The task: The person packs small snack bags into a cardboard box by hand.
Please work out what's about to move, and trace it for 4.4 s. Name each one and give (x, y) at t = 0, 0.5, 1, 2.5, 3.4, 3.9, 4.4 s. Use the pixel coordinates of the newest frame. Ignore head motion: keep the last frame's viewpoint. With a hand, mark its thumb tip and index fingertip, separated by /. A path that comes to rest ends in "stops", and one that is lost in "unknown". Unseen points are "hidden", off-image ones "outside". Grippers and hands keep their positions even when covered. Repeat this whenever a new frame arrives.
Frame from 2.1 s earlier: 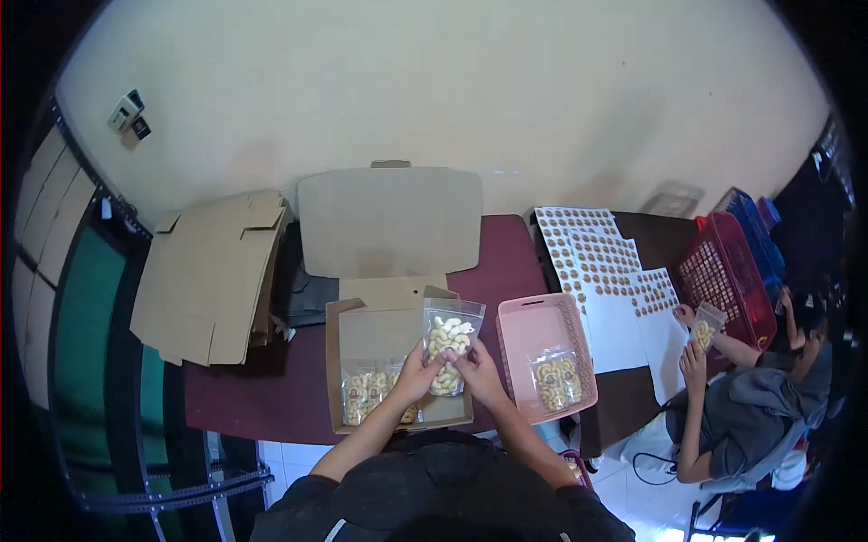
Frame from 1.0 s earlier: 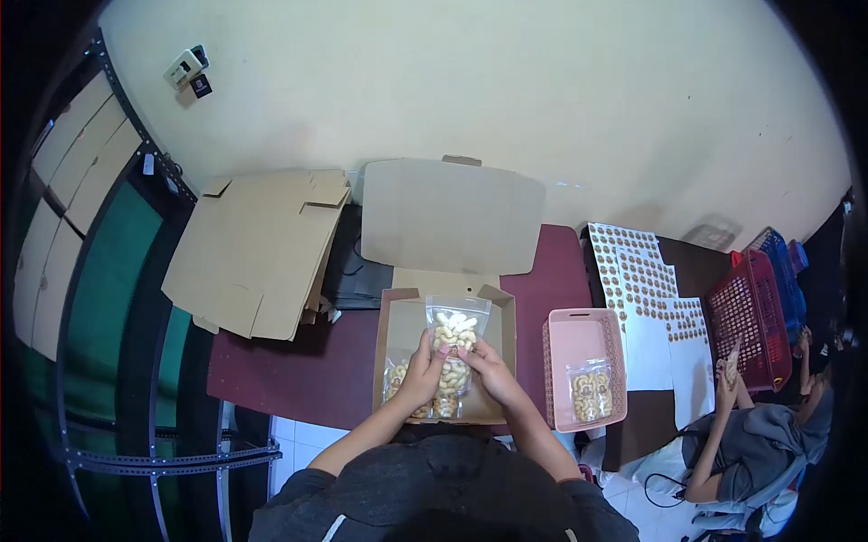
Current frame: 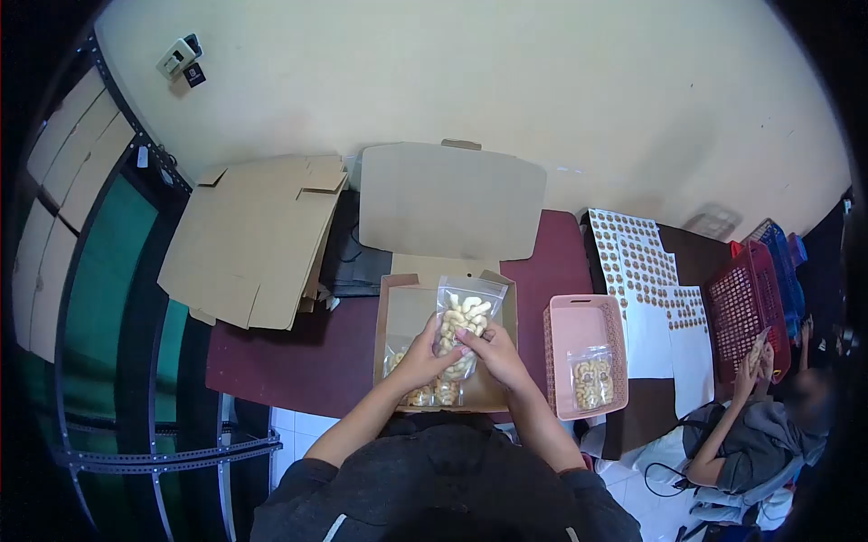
clear zip bag of cashews: (464, 325) (453, 349) (445, 362) (483, 376) (497, 357) (477, 375) (469, 375)
left hand: (465, 350)/(455, 313) (449, 333)/(444, 317) (429, 339)/(438, 336) (474, 352)/(482, 346) (454, 398)/(468, 393) (450, 397)/(463, 390) (443, 394)/(451, 368)
right hand: (462, 331)/(456, 323) (463, 326)/(460, 325) (468, 341)/(458, 338) (520, 355)/(500, 353) (492, 363)/(506, 353) (473, 378)/(493, 359) (466, 381)/(472, 354)

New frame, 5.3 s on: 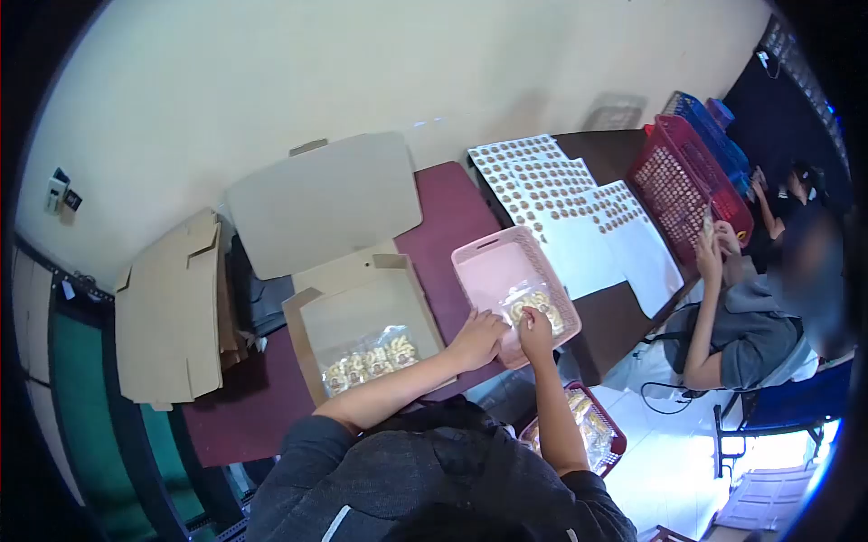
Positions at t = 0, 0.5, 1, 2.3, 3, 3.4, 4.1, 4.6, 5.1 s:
clear zip bag of cashews: (522, 313) (531, 308) (391, 295) (339, 332) (348, 336) (344, 334) (353, 345) (340, 372) (320, 341)
left hand: (497, 343)/(504, 327) (519, 331)/(511, 326) (389, 299)/(382, 286) (347, 344)/(329, 321) (359, 354)/(340, 325) (357, 353)/(341, 322) (369, 360)/(347, 325) (329, 347)/(331, 343) (338, 354)/(322, 322)
right hand: (521, 320)/(524, 309) (517, 328)/(532, 311) (403, 319)/(407, 294) (343, 333)/(344, 322) (345, 340)/(347, 331) (346, 343)/(345, 331) (362, 317)/(363, 310) (362, 345)/(357, 344) (342, 347)/(324, 321)

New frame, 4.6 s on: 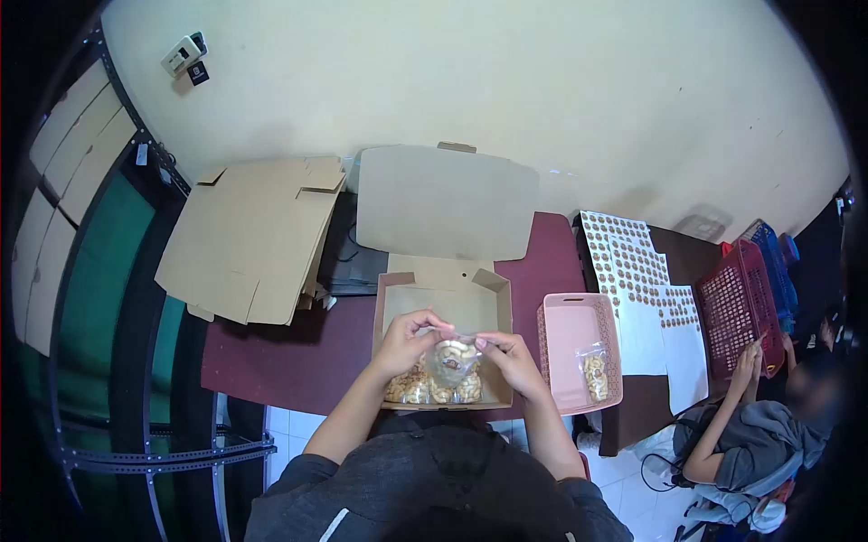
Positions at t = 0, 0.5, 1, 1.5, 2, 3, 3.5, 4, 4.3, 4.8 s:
clear zip bag of cashews: (453, 359) (457, 324) (465, 340) (469, 357) (489, 342) (519, 356) (495, 362) (487, 362) stops
left hand: (447, 333)/(449, 330) (461, 342)/(452, 308) (460, 350)/(456, 341) (452, 349)/(457, 342) (458, 331)/(477, 326) (476, 385)/(482, 381) (471, 383)/(484, 378) (461, 388)/(478, 369) (461, 389)/(471, 363) (456, 385)/(459, 354)
right hand: (479, 342)/(470, 339) (465, 337)/(464, 308) (467, 331)/(474, 321) (482, 344)/(469, 337) (509, 340)/(494, 331) (516, 359)/(543, 335) (491, 363)/(498, 344) (488, 367)/(493, 347) (476, 377)/(484, 366) (460, 368)/(471, 343)

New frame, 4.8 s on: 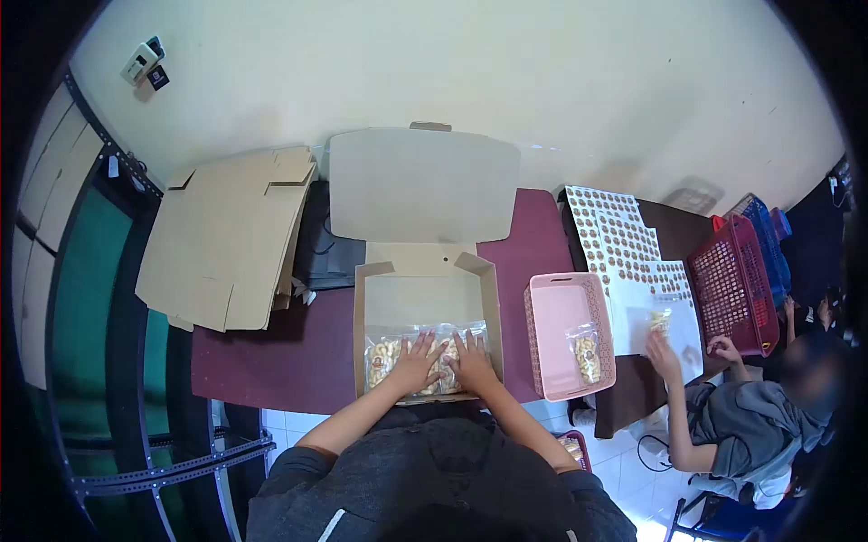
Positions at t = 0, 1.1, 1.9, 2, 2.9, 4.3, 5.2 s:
clear zip bag of cashews: (471, 352) (472, 373) stops
clear zip bag of cashews: (659, 321) (582, 347) (575, 299) (562, 294) (425, 319) (445, 321) (473, 328)
left hand: (443, 376)/(445, 344) (546, 366)/(555, 348) (561, 315)/(553, 293) (549, 311)/(539, 289) (417, 324)/(414, 304) (438, 328)/(430, 306) (465, 345)/(461, 318)
right hand: (447, 359)/(456, 332) (567, 361)/(580, 345) (574, 332)/(583, 311) (568, 324)/(584, 301) (436, 318)/(423, 312) (446, 319)/(440, 311) (473, 328)/(468, 317)

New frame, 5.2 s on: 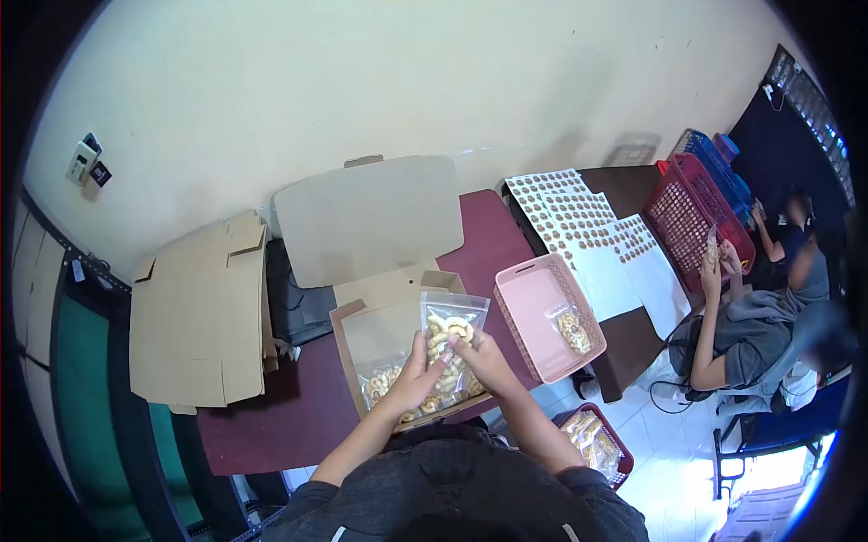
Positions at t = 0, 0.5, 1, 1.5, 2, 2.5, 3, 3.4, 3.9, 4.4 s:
clear zip bag of cashews: (449, 339) (437, 351) (410, 381) (414, 360) (392, 365) (371, 383) (383, 373) (401, 366) (423, 352) (385, 353)
left hand: (449, 356)/(438, 333) (439, 371)/(420, 335) (398, 347)/(401, 343) (419, 362)/(404, 327) (386, 364)/(388, 353) (358, 375)/(356, 361) (364, 368)/(359, 345) (382, 359)/(382, 336) (433, 410)/(416, 349) (350, 351)/(342, 351)
right hand: (451, 338)/(444, 329) (444, 321)/(440, 314) (432, 346)/(420, 350) (415, 351)/(408, 326) (397, 353)/(394, 345) (376, 363)/(371, 360) (392, 346)/(385, 347) (419, 345)/(414, 349) (451, 309)/(440, 306) (424, 345)/(423, 345)

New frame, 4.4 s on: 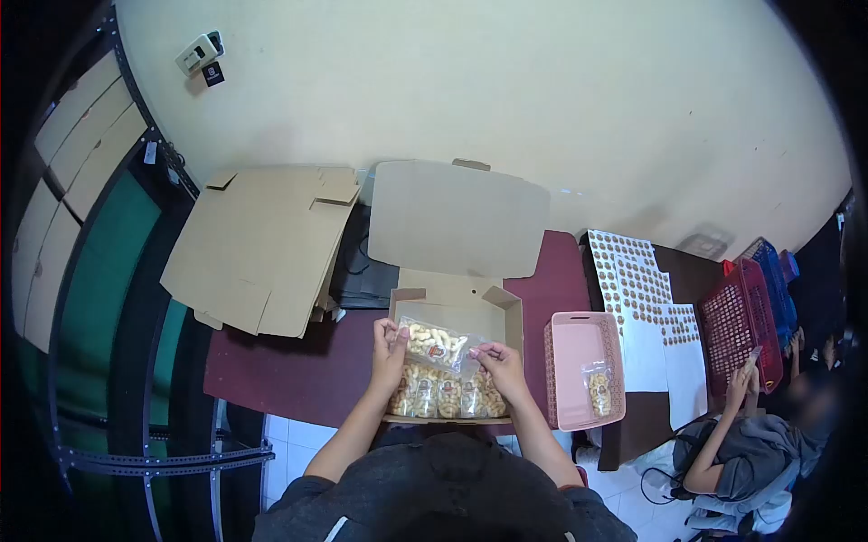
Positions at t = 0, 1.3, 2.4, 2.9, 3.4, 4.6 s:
clear zip bag of cashews: (438, 344) (428, 326) (411, 323) stops
clear zip bag of cashews: (598, 390) (598, 390) (598, 383) (578, 386) (583, 348) (452, 333)
left hand: (405, 331)/(395, 329) (427, 346)/(415, 318) (570, 408)/(586, 392) (580, 386)/(569, 378) (578, 349)/(573, 337) (446, 335)/(440, 328)
right hand: (475, 351)/(473, 351) (450, 339)/(463, 306) (597, 395)/(607, 388) (582, 389)/(598, 386) (585, 360)/(589, 350) (454, 337)/(449, 322)

